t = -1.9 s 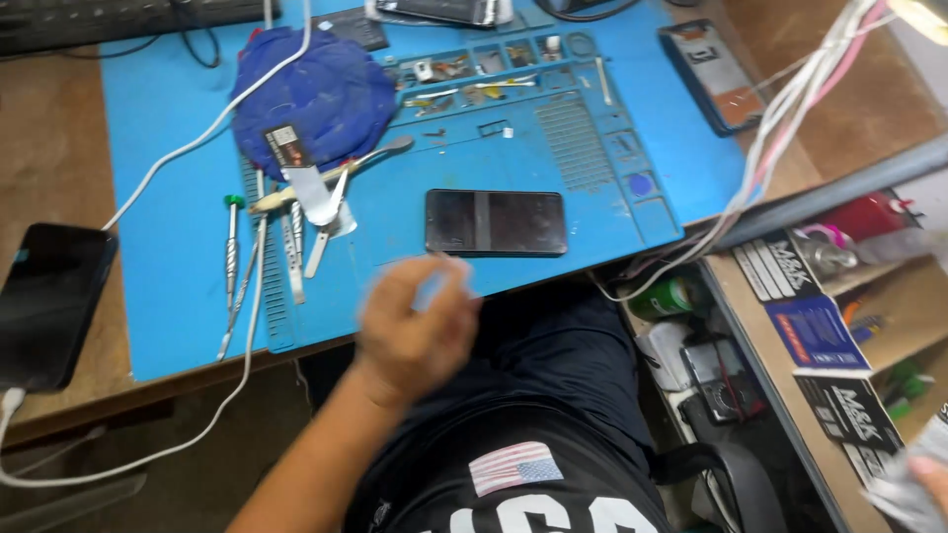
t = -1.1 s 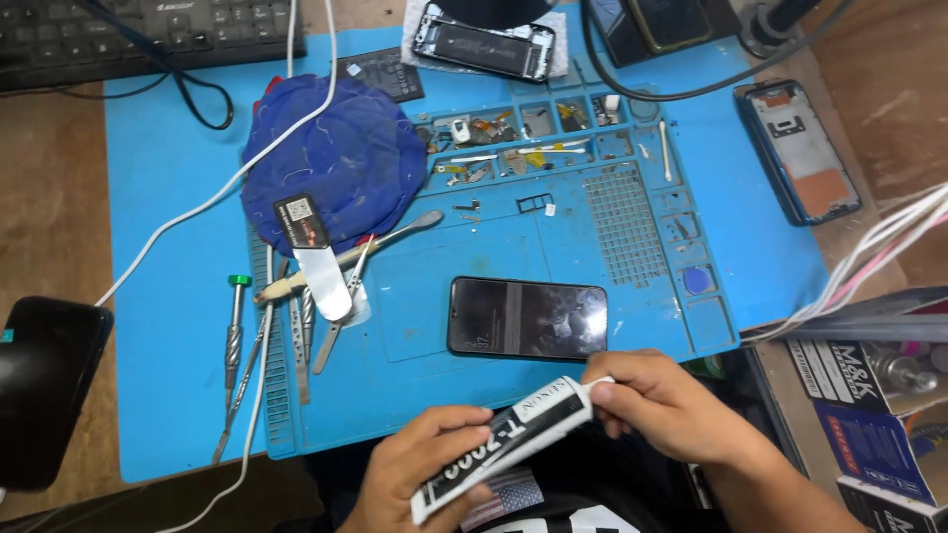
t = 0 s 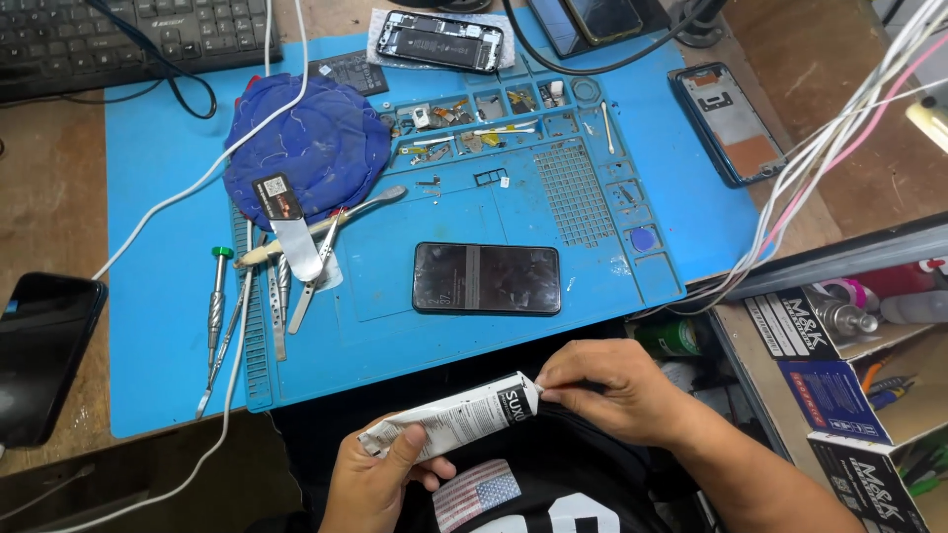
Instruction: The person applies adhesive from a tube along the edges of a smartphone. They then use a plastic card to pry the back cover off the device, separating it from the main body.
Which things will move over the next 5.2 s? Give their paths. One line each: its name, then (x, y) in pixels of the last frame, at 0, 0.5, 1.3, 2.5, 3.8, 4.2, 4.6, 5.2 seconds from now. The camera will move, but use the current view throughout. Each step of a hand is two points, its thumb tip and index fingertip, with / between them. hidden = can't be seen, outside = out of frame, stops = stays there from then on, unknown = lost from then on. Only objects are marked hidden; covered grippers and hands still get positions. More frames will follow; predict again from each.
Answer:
white and black adhesive tube: (452, 419) (407, 353) (609, 200) (613, 224) stops
black smartphone with loose screen: (486, 278) (486, 278) (482, 282) (513, 246) (468, 222) (437, 305) stops
small white tube cap: (545, 391) (600, 209) hidden hidden hidden hidden hidden hidden
left hand: (423, 425)/(441, 418) (374, 380)/(396, 358) (437, 319)/(448, 238) (520, 289)/(508, 205) (504, 280)/(452, 168) (421, 378)/(325, 262) (393, 367)/(350, 270) (424, 358)/(398, 255)
right hand: (544, 395)/(543, 387) (607, 232)/(600, 214) (569, 237)/(580, 177) (574, 203)/(525, 182) (469, 275)/(491, 138) (429, 352)/(363, 281) (412, 365)/(383, 304) (447, 349)/(409, 276)

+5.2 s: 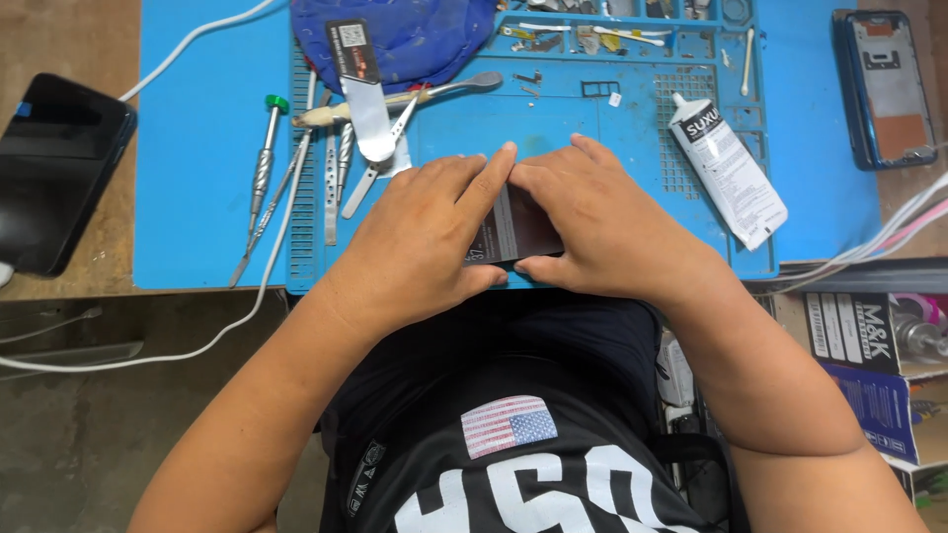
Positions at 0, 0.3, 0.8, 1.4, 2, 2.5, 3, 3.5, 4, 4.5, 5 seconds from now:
white and black adhesive tube: (727, 172) (727, 172) (726, 163) (807, 203) (766, 206) (699, 239) (684, 223) stops
black smartphone with loose screen: (515, 222) (530, 215) (535, 217) (536, 220) (532, 218) (527, 214) stops
left hand: (495, 275)/(508, 149) (484, 273)/(512, 151) (481, 278)/(504, 163) (499, 271)/(501, 198) (505, 266)/(483, 206) (502, 271)/(480, 219) stops
right hand: (524, 271)/(505, 179) (597, 239)/(626, 125) (715, 199)/(765, 141) (830, 212)/(853, 204) (777, 216)/(803, 206) (692, 254)/(712, 213) (677, 226)/(683, 189) stops

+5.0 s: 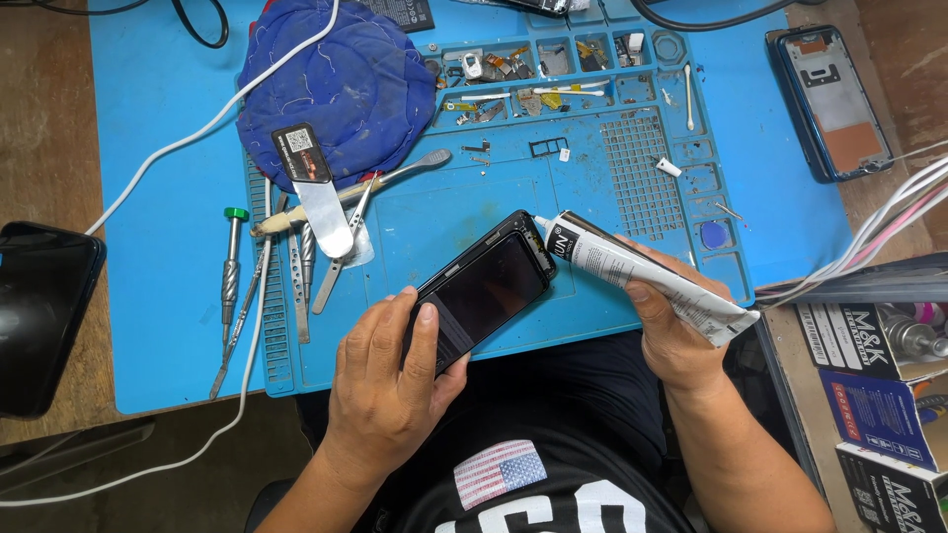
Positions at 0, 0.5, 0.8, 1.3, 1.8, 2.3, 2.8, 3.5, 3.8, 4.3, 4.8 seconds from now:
white and black adhesive tube: (644, 275) (644, 278) (646, 280) (649, 284) (651, 287) (654, 294) (656, 304) (653, 295) (651, 298) (656, 304) (660, 311)
right hand: (632, 284)/(633, 247) (631, 287)/(635, 250) (632, 289)/(632, 251) (635, 296)/(638, 258) (637, 299)/(636, 261) (641, 305)/(641, 268) (643, 314)/(647, 278) (641, 308)/(643, 272) (639, 312)/(644, 277) (643, 317)/(648, 281) (647, 323)/(650, 287)

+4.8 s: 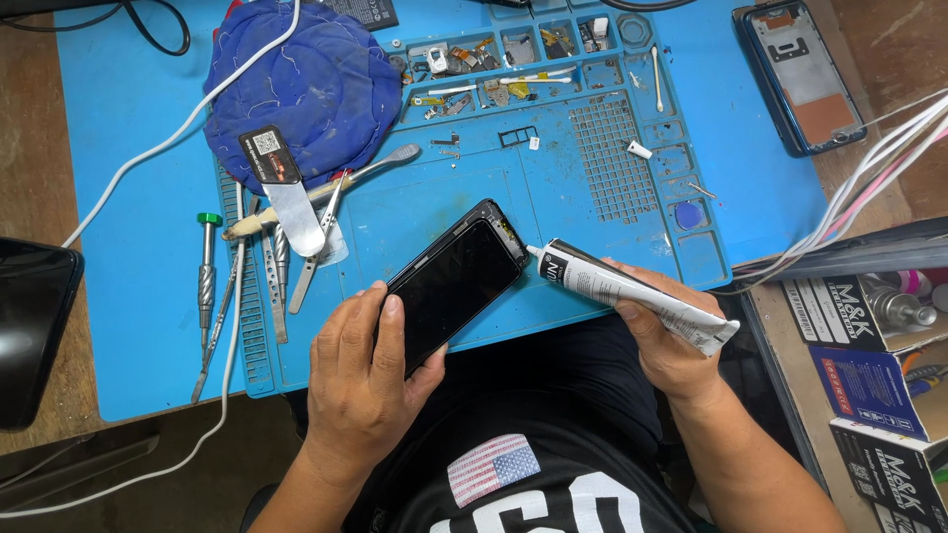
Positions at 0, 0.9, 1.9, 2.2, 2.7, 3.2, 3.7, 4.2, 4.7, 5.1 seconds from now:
white and black adhesive tube: (633, 293) (634, 301) (645, 281) (631, 279) (658, 240) (605, 206) (608, 216) (704, 241) (667, 306) (642, 300)
black smartphone with loose screen: (449, 283) (445, 283) (443, 278) (445, 277) (450, 274) (452, 274) (452, 272) (458, 263) (452, 266) (447, 267)
left hand: (446, 342)/(397, 304) (439, 336)/(380, 287) (429, 331)/(370, 248) (430, 328)/(373, 254) (433, 327)/(381, 258) (438, 329)/(394, 271) (438, 331)/(393, 270) (443, 322)/(396, 240) (445, 321)/(404, 230) (444, 321)/(402, 230)
right hand: (621, 306)/(622, 270) (624, 314)/(622, 280) (636, 283)/(635, 265) (624, 281)/(624, 264) (652, 240)/(656, 222) (600, 210)/(594, 193) (600, 218)/(591, 202) (699, 240)/(707, 208) (657, 314)/(660, 282) (633, 310)/(637, 276)

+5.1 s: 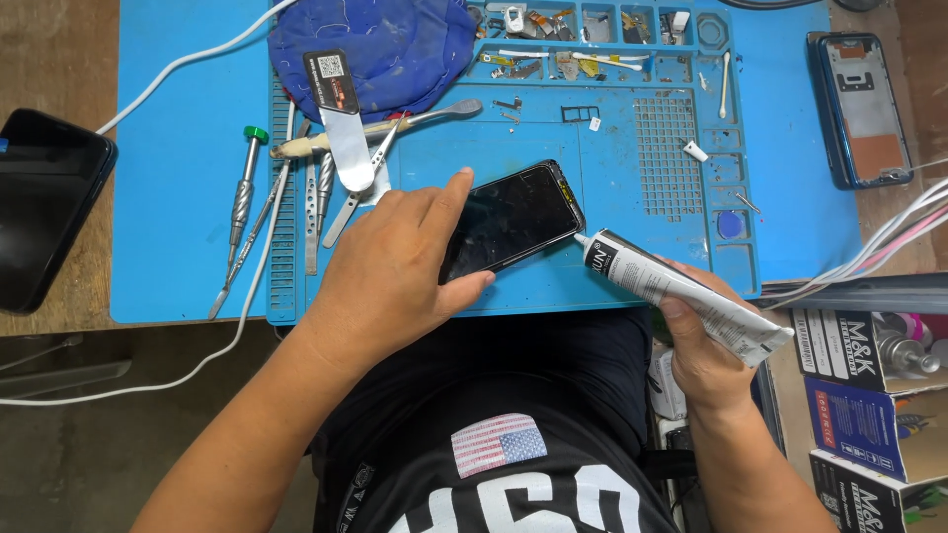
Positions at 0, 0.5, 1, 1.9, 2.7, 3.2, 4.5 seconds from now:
white and black adhesive tube: (681, 293) (645, 305) (642, 306) (603, 321) (569, 327) (791, 262) (385, 89)
black smartphone with loose screen: (501, 222) (502, 222) (502, 225) (496, 226) (497, 226) (504, 229) (488, 246)
left hand: (485, 278)/(465, 175) (486, 285)/(463, 187) (462, 291)/(462, 196) (460, 290)/(453, 192) (460, 290)/(453, 197) (465, 293)/(465, 203) (468, 291)/(458, 231)
right hand: (671, 301)/(680, 269) (632, 311)/(632, 278) (629, 311)/(631, 278) (590, 325)/(588, 290) (559, 333)/(554, 299) (771, 274)/(807, 216) (442, 168)/(374, 77)

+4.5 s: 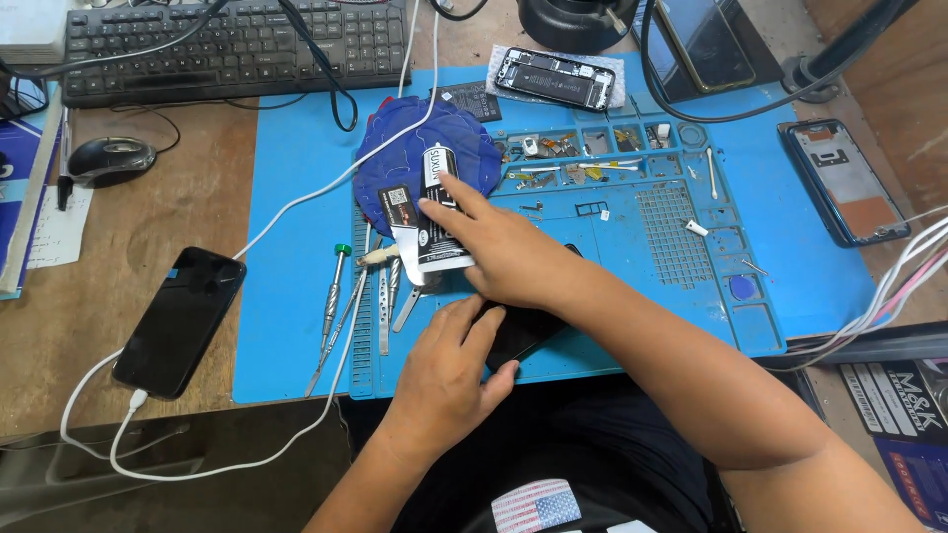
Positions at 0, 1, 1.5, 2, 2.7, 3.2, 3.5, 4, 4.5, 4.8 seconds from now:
white and black adhesive tube: (440, 210) (453, 218) (453, 218) (453, 218) (453, 218) (453, 218) (454, 213) (458, 227) (446, 325) (479, 310)
black smartphone with loose screen: (526, 318) (557, 299) (556, 296) (561, 295) (605, 307) stops
left hand: (513, 358)/(500, 309) (571, 358)/(538, 306) (581, 361)/(534, 306) (560, 363)/(512, 309) (630, 431)/(628, 373) (614, 426)/(624, 368) (490, 268)/(452, 236) (438, 266)/(427, 259) (441, 338)/(438, 335) (471, 322)/(469, 327)
right hand: (484, 261)/(430, 202) (612, 319)/(592, 261) (578, 342)/(564, 313) (582, 344)/(576, 316) (690, 344)/(639, 329) (632, 378)/(627, 338) (625, 379)/(631, 333) (625, 381)/(639, 327) (621, 381)/(640, 325) (621, 380)/(648, 320)

